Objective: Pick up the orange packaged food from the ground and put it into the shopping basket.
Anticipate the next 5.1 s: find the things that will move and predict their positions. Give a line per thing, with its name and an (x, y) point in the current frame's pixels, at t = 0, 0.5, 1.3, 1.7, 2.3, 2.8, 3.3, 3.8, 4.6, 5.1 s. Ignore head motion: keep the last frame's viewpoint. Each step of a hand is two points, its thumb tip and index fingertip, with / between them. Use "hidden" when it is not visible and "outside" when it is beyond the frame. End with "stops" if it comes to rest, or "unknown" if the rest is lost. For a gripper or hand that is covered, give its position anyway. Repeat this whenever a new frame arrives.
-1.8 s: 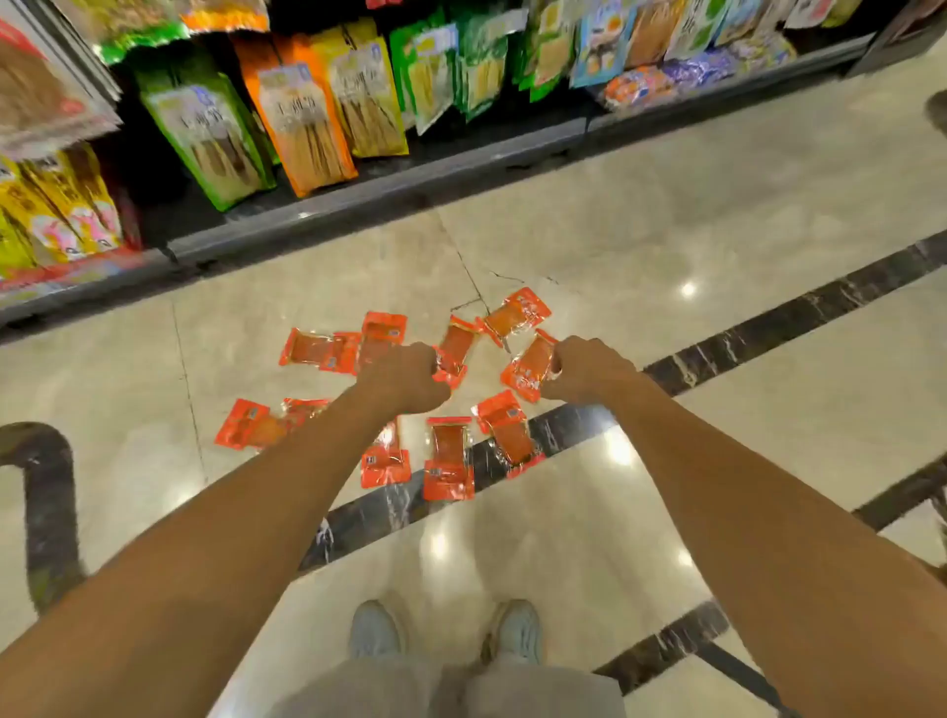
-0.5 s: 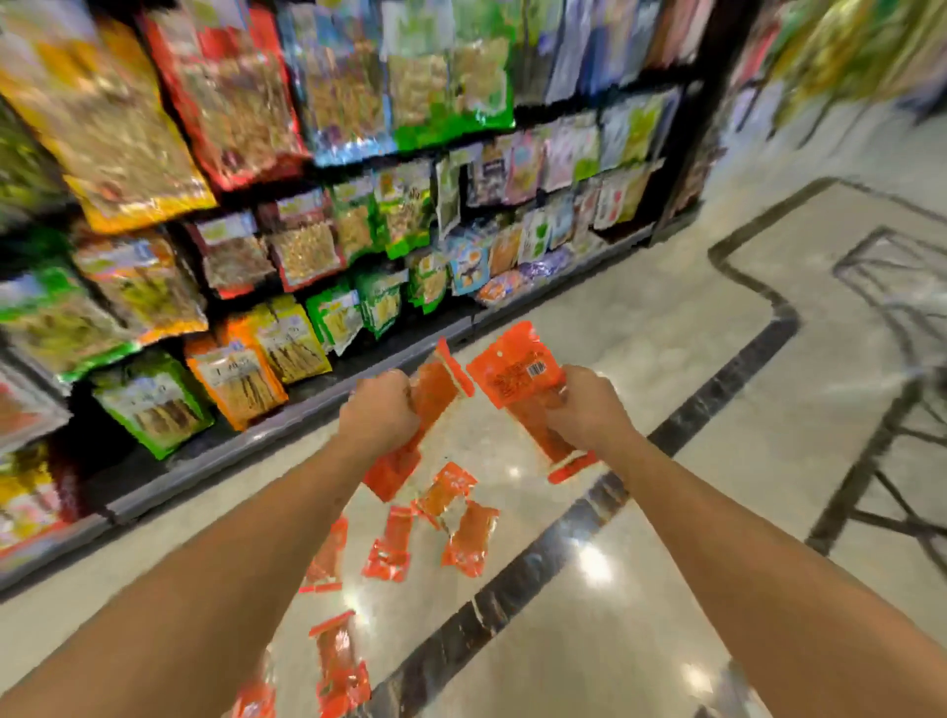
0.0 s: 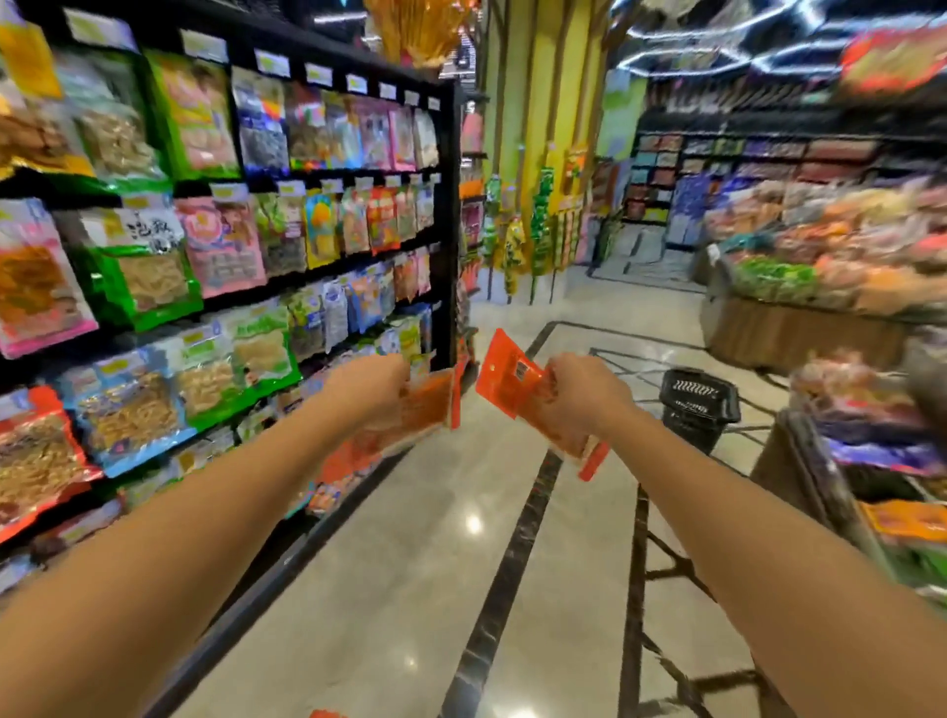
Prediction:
orange snack packet: (402, 419) (624, 348) (660, 265) (696, 256) (713, 285) (696, 366) (686, 402) (706, 313) hidden hidden
orange snack packet: (539, 401) (740, 358) (723, 273) (740, 265) (743, 286) (717, 381) (697, 419) (716, 314) hidden hidden
left hand: (394, 399)/(391, 395) (612, 357)/(609, 345) (664, 276)/(662, 272) (696, 269)/(692, 266) (709, 297)/(705, 297) (691, 372)/(692, 369) (688, 400)/(680, 401) (690, 280)/(687, 281) (600, 252)/(596, 255) (646, 335)/(640, 344)
right hand: (536, 398)/(557, 397) (729, 359)/(737, 352) (726, 287)/(733, 277) (741, 278)/(746, 272) (740, 291)/(747, 296) (718, 378)/(723, 377) (706, 410)/(709, 412) (706, 283)/(705, 284) (596, 246)/(588, 246) (603, 325)/(593, 326)

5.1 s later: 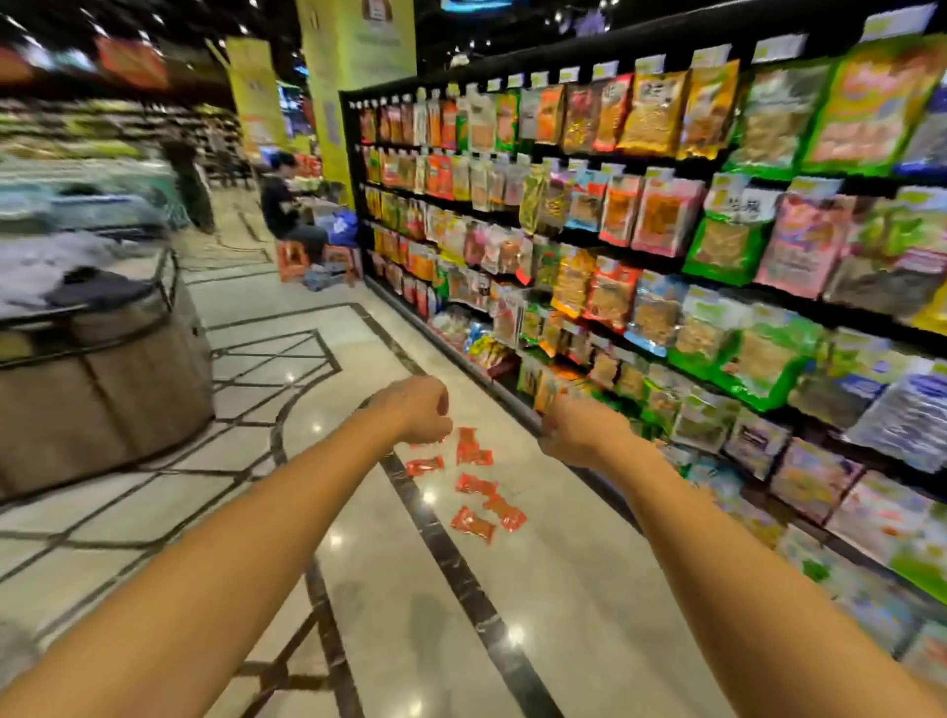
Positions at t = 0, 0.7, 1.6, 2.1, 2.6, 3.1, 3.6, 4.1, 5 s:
orange snack packet: hidden hidden (429, 422) (429, 422) (429, 422) (429, 432) (443, 360) (442, 241) (350, 279)
orange snack packet: hidden (425, 436) (425, 436) (425, 436) (425, 436) (425, 437) (440, 370) (411, 241) (243, 293)
left hand: (455, 426)/(449, 416) (435, 336)/(432, 335) (410, 297)/(413, 299) (422, 319)/(427, 322) (420, 387)/(429, 391) (423, 434)/(439, 434) (443, 365)/(445, 362) (448, 251)/(451, 246) (365, 318)/(371, 321)
right hand: (546, 440)/(561, 441) (481, 339)/(487, 332) (440, 307)/(446, 309) (437, 338)/(443, 344) (419, 411)/(425, 419) (436, 435)/(434, 438) (449, 370)/(449, 374) (436, 249)/(427, 257) (266, 323)/(257, 330)

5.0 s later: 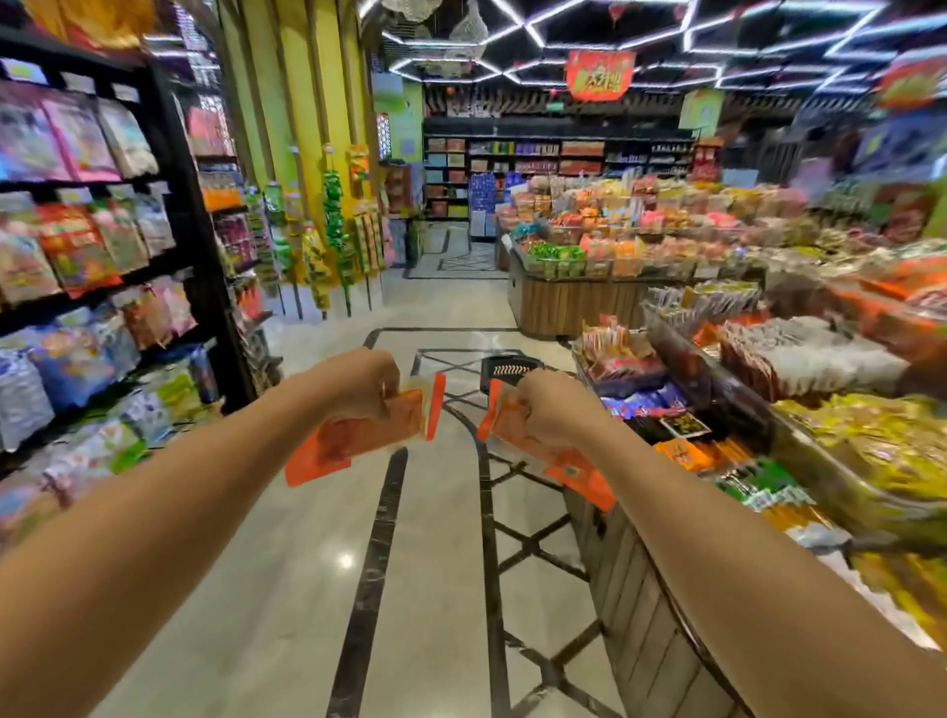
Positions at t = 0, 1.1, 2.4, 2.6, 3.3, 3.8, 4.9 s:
orange snack packet: (367, 431) (501, 265) (504, 385) (504, 402) (501, 310) hidden hidden
orange snack packet: (543, 444) (550, 273) (524, 399) (520, 418) (510, 310) hidden hidden
left hand: (391, 415)/(393, 400) (501, 280)/(497, 274) (500, 387)/(502, 386) (500, 401)/(497, 403) (484, 280)/(482, 282) (415, 254)/(413, 256) (283, 387)/(269, 401)
right hand: (513, 417)/(525, 423) (541, 277)/(543, 280) (524, 389)/(524, 388) (522, 403)/(525, 408) (498, 281)/(498, 283) (423, 250)/(419, 251) (259, 371)/(267, 359)

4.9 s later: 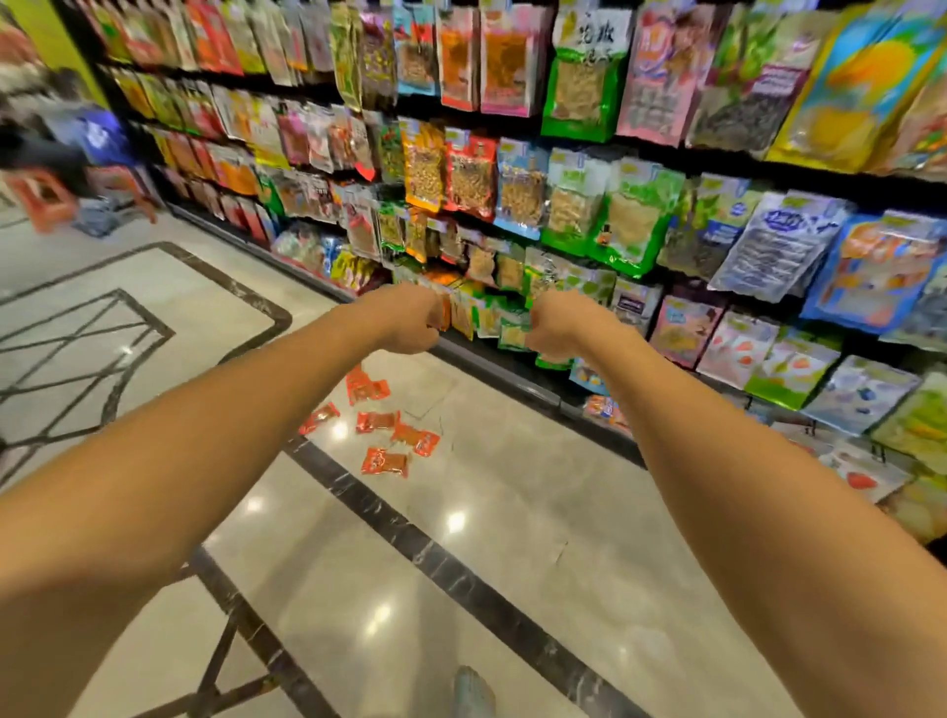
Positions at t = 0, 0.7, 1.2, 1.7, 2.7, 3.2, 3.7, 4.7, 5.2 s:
orange snack packet: (317, 419) (317, 419) (317, 419) (317, 419) (313, 417) (333, 356) (306, 193) (328, 423) outside
orange snack packet: (385, 462) (385, 462) (385, 462) (385, 462) (379, 463) (374, 390) (321, 226) outside hidden
left hand: (432, 331)/(433, 328) (293, 236)/(301, 242) (290, 233)/(299, 235) (296, 304)/(301, 305) (329, 417)/(321, 402) (345, 359)/(342, 355) (326, 203)/(318, 193) (308, 467)/(328, 463) unknown
right hand: (541, 333)/(550, 332) (377, 232)/(380, 229) (347, 242)/(361, 245) (340, 341)/(350, 341) (377, 464)/(387, 460) (377, 391)/(379, 393) (329, 223)/(310, 223) outside unknown

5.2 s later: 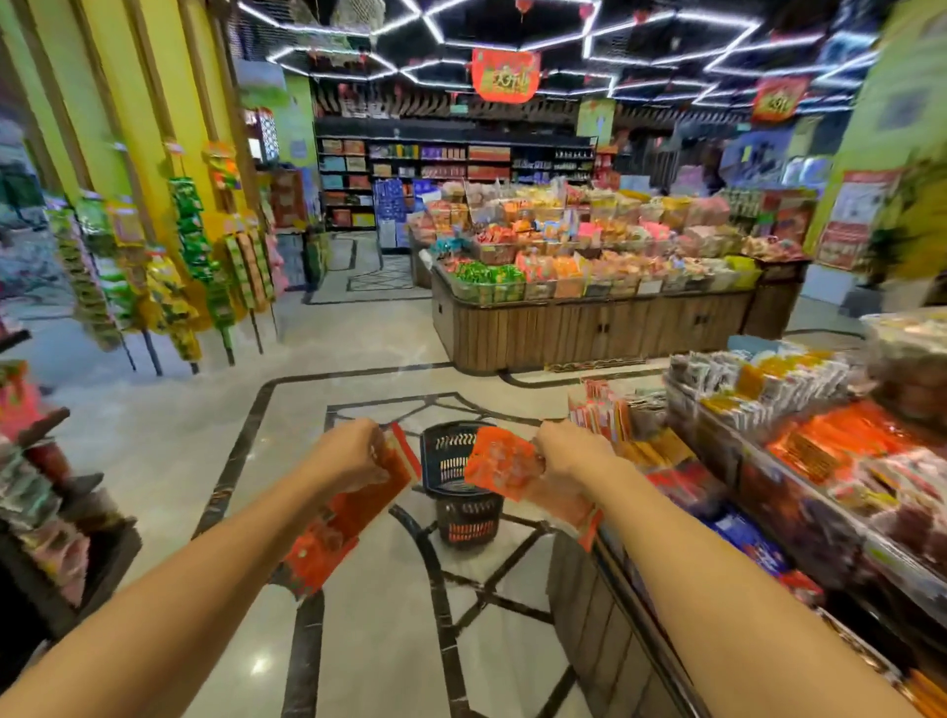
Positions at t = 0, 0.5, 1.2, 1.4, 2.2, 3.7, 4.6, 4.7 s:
orange snack packet: (352, 508) (412, 388) (444, 379) (447, 402) (455, 493) hidden hidden hidden
orange snack packet: (533, 483) (512, 368) (488, 360) (485, 384) (475, 494) hidden hidden hidden
left hand: (388, 473)/(384, 454) (434, 366)/(428, 358) (452, 364)/(448, 363) (452, 390)/(448, 390) (452, 482)/(451, 483) (199, 433)/(169, 454) unknown
right hand: (539, 471)/(541, 457) (496, 361)/(518, 364) (483, 353)/(494, 358) (484, 378)/(491, 383) (481, 489)/(483, 494) (196, 398)/(194, 400) unknown

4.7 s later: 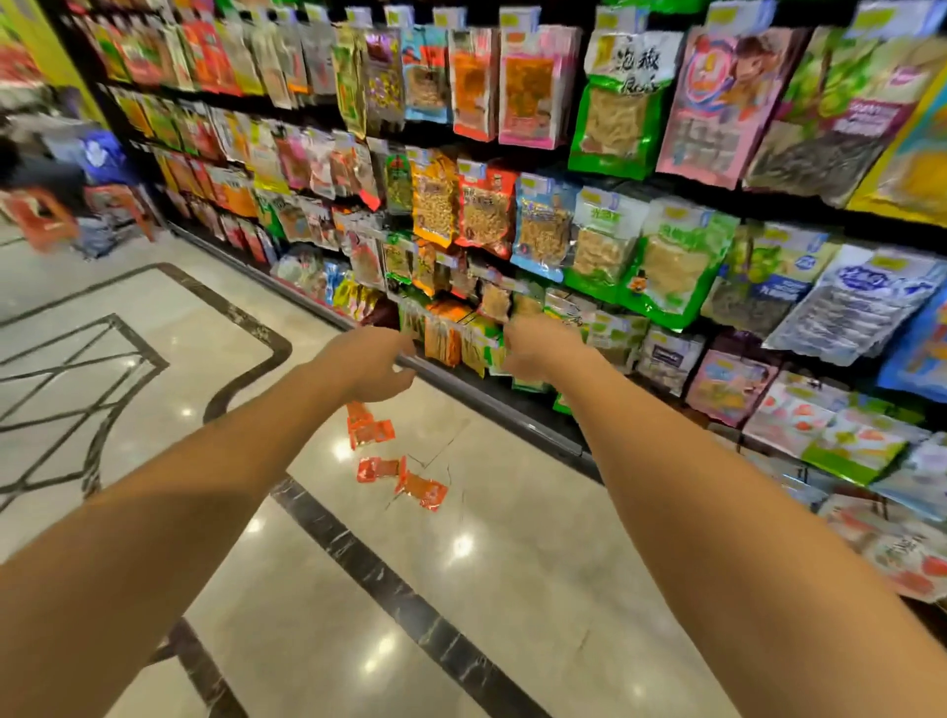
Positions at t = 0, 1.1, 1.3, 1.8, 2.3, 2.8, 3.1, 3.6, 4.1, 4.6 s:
orange snack packet: (380, 469) (380, 469) (380, 469) (381, 470) (391, 428) (403, 265) (413, 192) (489, 359) outside hidden
orange snack packet: (422, 489) (422, 489) (422, 489) (418, 487) (426, 468) (443, 308) (443, 261) (416, 613) hidden hidden
left hand: (417, 370)/(415, 351) (359, 344)/(364, 344) (367, 386)/(371, 387) (388, 469)/(388, 454) (397, 428)/(395, 428) (409, 264)/(414, 266) (435, 192)/(436, 186) (522, 382)/(528, 365) unknown
right hand: (520, 356)/(526, 358) (401, 374)/(407, 373) (408, 420)/(411, 417) (411, 483)/(420, 473) (422, 461)/(424, 457) (439, 295)/(437, 293) (437, 245)/(428, 227) (368, 541)/(398, 572) unknown

